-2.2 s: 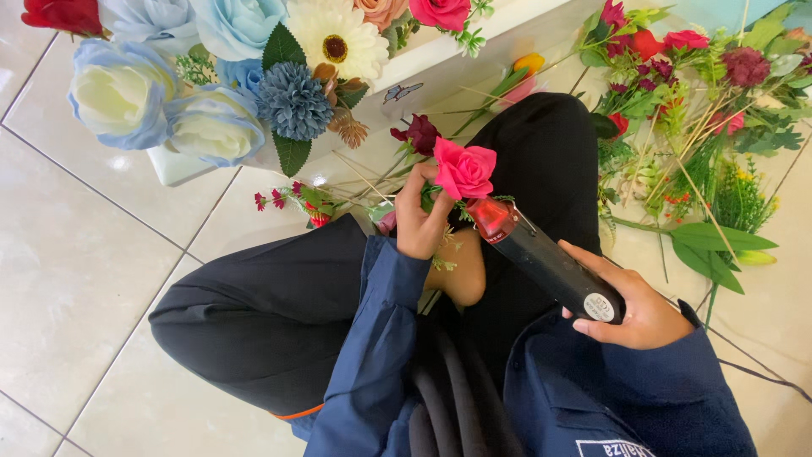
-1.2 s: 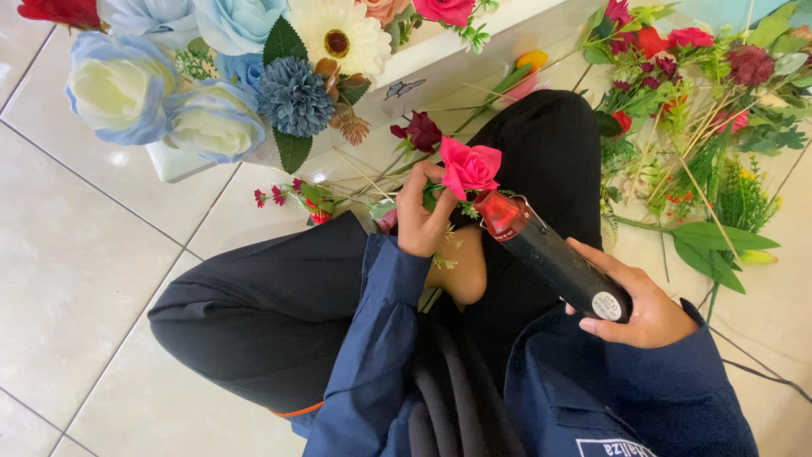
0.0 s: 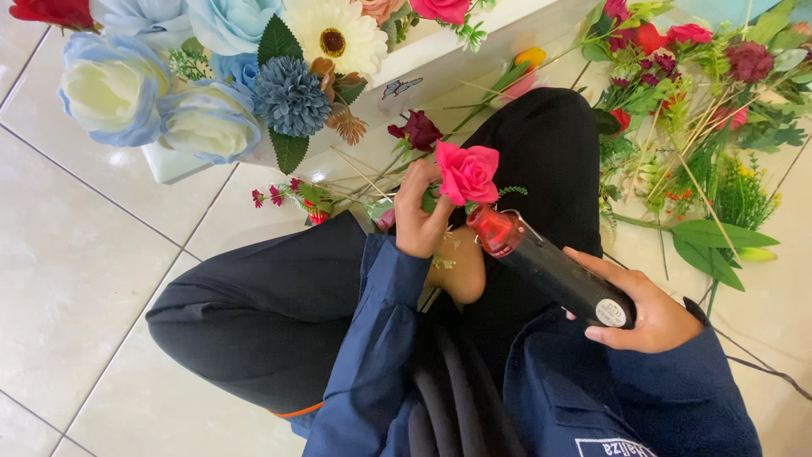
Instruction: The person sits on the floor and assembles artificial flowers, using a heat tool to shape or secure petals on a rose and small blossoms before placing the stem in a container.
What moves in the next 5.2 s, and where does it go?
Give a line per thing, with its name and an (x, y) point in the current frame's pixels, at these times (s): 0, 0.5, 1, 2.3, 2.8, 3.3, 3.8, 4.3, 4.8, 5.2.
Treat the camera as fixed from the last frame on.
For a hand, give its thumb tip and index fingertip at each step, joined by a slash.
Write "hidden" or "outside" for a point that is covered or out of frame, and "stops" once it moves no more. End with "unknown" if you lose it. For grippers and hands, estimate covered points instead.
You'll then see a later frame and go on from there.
black heat gun with red nozzle: (553, 270) (584, 265) (563, 260) (564, 269) (578, 274) (617, 267) (608, 263) (602, 264) (608, 257) (614, 246)
pink rose with green sprigs: (466, 175) (453, 192) (443, 200) (447, 207) (452, 200) (484, 196) stops
left hand: (451, 190)/(449, 192) (428, 197)/(446, 188) (421, 203)/(439, 188) (426, 208)/(447, 196) (433, 205)/(443, 195) (460, 199)/(461, 195) stops
right hand: (586, 339)/(567, 256) (623, 343)/(597, 252) (599, 334)/(577, 247) (600, 339)/(580, 256) (622, 346)/(594, 259) (661, 342)/(637, 250) (651, 335)/(626, 245) (646, 336)/(620, 249) (649, 329)/(625, 241) (654, 319)/(630, 228)

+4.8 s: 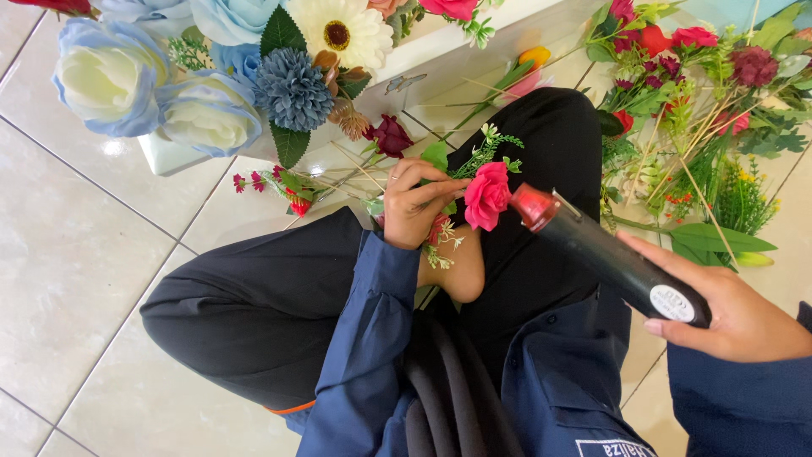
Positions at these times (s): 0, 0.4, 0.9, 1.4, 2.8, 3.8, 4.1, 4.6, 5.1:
black heat gun with red nozzle: (609, 259) (615, 248) (605, 268) (609, 243) (687, 259) (592, 250) (599, 266) (599, 278) (585, 284)
pink rose with green sprigs: (485, 197) (486, 196) (486, 196) (478, 190) (469, 191) (467, 198) stops
left hand: (462, 191)/(466, 186) (464, 196)/(466, 189) (460, 194)/(464, 188) (456, 192)/(455, 183) (452, 194)/(449, 187) stops
right hand: (648, 331)/(627, 243) (654, 322)/(632, 230) (651, 337)/(621, 252) (649, 316)/(623, 227) (664, 292)/(675, 278) (618, 323)/(614, 253) (641, 333)/(619, 257) (655, 345)/(623, 257) (634, 348)/(598, 265)

